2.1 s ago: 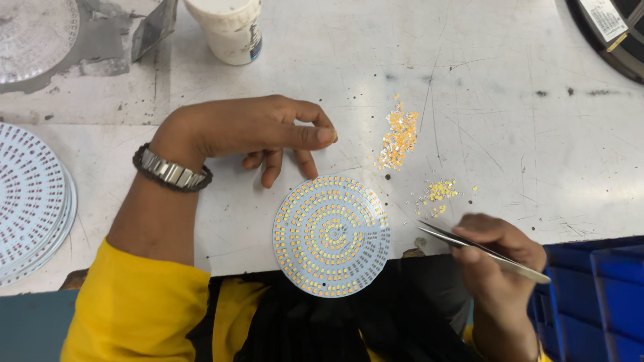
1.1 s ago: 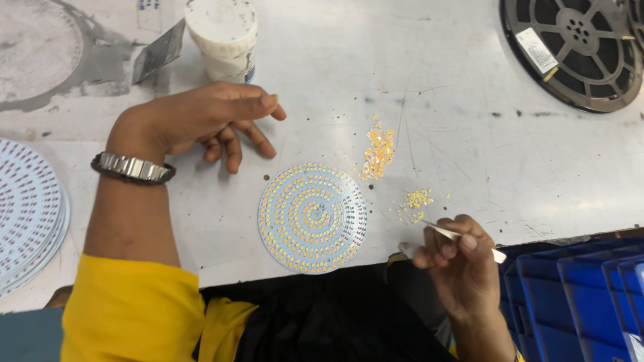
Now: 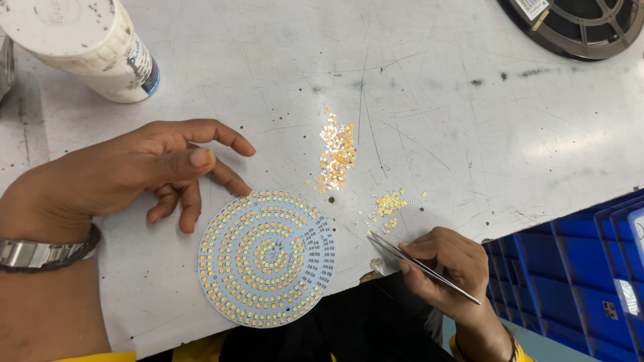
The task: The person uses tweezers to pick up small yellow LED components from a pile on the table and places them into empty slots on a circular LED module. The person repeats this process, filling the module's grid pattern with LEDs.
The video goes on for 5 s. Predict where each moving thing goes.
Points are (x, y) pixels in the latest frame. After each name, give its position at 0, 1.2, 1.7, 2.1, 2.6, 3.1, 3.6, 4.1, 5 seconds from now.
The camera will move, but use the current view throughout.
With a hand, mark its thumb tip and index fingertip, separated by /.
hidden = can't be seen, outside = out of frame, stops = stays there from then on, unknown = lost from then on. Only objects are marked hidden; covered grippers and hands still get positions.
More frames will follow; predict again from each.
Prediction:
metal tweezers: (425, 268) (440, 271) (421, 261) (419, 260) (420, 264) (423, 275) (375, 300) (449, 231) (418, 282)
left hand: (216, 151)/(250, 153) (225, 157)/(253, 156) (215, 165)/(246, 159) (224, 164)/(247, 160) (221, 163)/(246, 161) (223, 161)/(253, 155) (237, 154)/(262, 150) (220, 166)/(246, 163) (219, 169)/(250, 160)
right hand: (399, 258)/(411, 252) (415, 257)/(425, 250) (399, 253)/(410, 244) (396, 251)/(406, 243) (395, 258)/(405, 247) (393, 266)/(401, 257) (348, 290)/(353, 281) (428, 217)/(436, 214) (391, 272)/(400, 263)

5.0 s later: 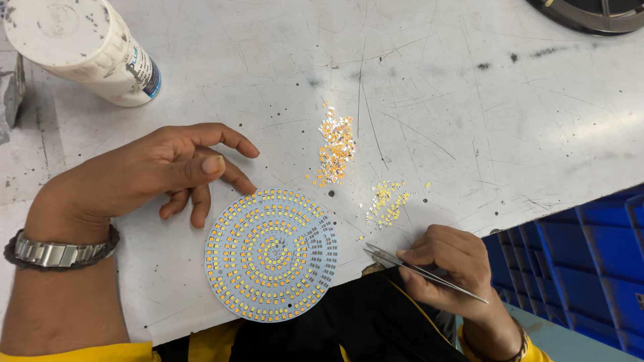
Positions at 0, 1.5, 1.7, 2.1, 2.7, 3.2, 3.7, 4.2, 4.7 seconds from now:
metal tweezers: (427, 275) (408, 277) (438, 253) (423, 253) (387, 284) (386, 289) (408, 282) (425, 251) (428, 247)
left hand: (221, 167)/(253, 157) (231, 161)/(261, 151) (231, 160)/(258, 155) (223, 163)/(251, 160) (242, 162)/(269, 155) (245, 167)/(271, 152) (234, 170)/(265, 158) (233, 173)/(256, 163) (236, 173)/(259, 163)
right hand: (399, 265)/(408, 256) (379, 267)/(386, 257) (408, 244)/(417, 238) (399, 248)/(409, 238) (359, 282)/(364, 269) (359, 287)/(369, 277) (378, 274)/(387, 264) (401, 245)/(410, 236) (403, 241)/(412, 232)

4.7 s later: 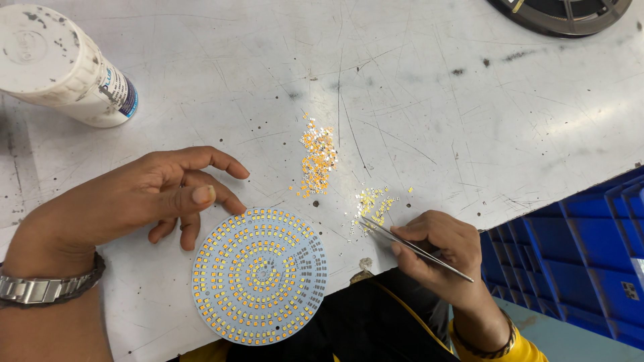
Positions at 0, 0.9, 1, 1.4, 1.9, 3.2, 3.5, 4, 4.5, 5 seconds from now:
metal tweezers: (417, 249) (394, 278) (385, 279) (382, 274) (444, 244) (380, 264) (378, 265) (436, 238) (429, 237) (427, 242)
left hand: (220, 190)/(244, 177) (230, 183)/(260, 171) (234, 179)/(261, 170) (238, 178)/(262, 169) (228, 189)/(250, 171) (235, 182)/(262, 169) (234, 184)/(263, 168) (227, 194)/(248, 179) (231, 194)/(248, 178) (236, 194)/(264, 174)
right hand: (392, 244)/(400, 235) (368, 279)/(373, 269) (359, 284)/(364, 273) (356, 280)/(359, 269) (418, 239)/(425, 233) (359, 274)/(361, 264) (355, 276)/(356, 265) (413, 239)/(417, 230) (405, 237)/(411, 229) (400, 243)/(405, 235)

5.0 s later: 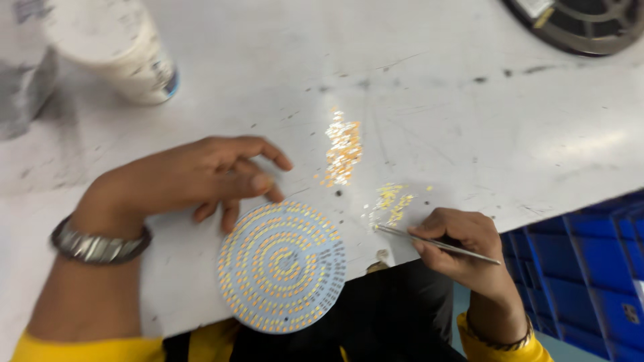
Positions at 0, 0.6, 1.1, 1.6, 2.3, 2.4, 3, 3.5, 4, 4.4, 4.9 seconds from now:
metal tweezers: (439, 244) (393, 260) (460, 241) (444, 241) (444, 245) (443, 246) (391, 251) (394, 250) (452, 269) (483, 221) (470, 231)
left hand: (265, 181)/(287, 167) (282, 172)/(298, 164) (267, 175)/(286, 166) (261, 182)/(279, 173) (265, 181)/(282, 172) (267, 181)/(284, 172) (278, 175)/(293, 166) (277, 172)/(292, 165) (269, 182)/(285, 172) (252, 188)/(266, 175) (248, 192)/(262, 179)
right hand: (412, 244)/(417, 236) (370, 270)/(371, 257) (435, 236)/(440, 230) (421, 237)/(429, 230) (420, 246)/(427, 238) (420, 245)/(426, 236) (373, 262)/(374, 251) (380, 261)/(381, 250) (427, 266)/(430, 257) (459, 215)/(462, 212) (447, 227)/(452, 222)

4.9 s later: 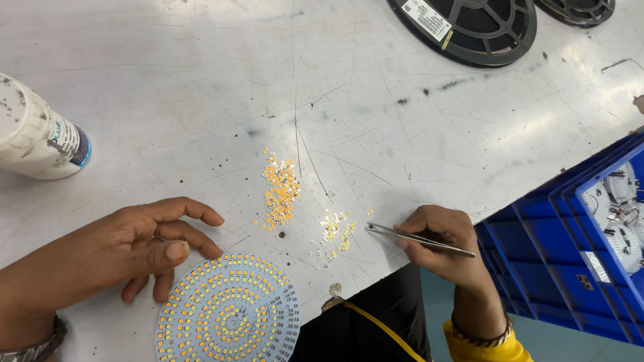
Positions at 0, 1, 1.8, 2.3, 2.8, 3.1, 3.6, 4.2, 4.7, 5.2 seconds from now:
metal tweezers: (422, 239) (391, 257) (353, 265) (403, 273) (411, 318) (386, 297) (387, 257) (369, 260) (383, 178) (347, 85)
left hand: (191, 244)/(210, 224) (209, 227)/(232, 209) (218, 218)/(238, 207) (196, 213)/(219, 206) (194, 211)/(216, 206) (197, 205)/(211, 204) (164, 189)/(183, 193) (186, 192)/(200, 197) (196, 189)/(205, 190) (205, 183)/(204, 192)
right hand: (401, 239)/(404, 233) (372, 265)/(371, 254) (339, 279)/(338, 267) (378, 272)/(379, 260) (407, 319)/(396, 315) (385, 294)/(375, 301) (376, 258)/(369, 258) (368, 251)/(363, 259) (392, 172)/(381, 187) (341, 75)/(339, 89)

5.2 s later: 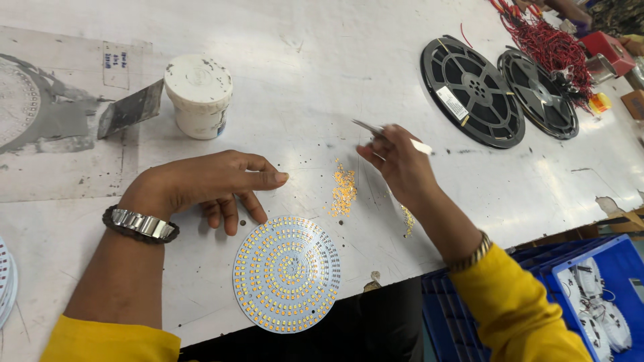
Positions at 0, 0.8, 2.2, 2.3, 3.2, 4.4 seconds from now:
metal tweezers: (392, 137) (423, 259) (396, 295) (392, 294) (391, 286) (371, 328)
left hand: (295, 175)/(269, 190) (286, 181)/(268, 197) (293, 202)/(296, 198) (292, 200)/(294, 198) (292, 191)/(294, 196) (285, 192)/(288, 196)
right hand: (390, 129)/(386, 138) (409, 255)/(404, 255) (374, 293)/(378, 283) (372, 291)/(377, 281) (370, 285)/(375, 275) (348, 323)/(354, 312)

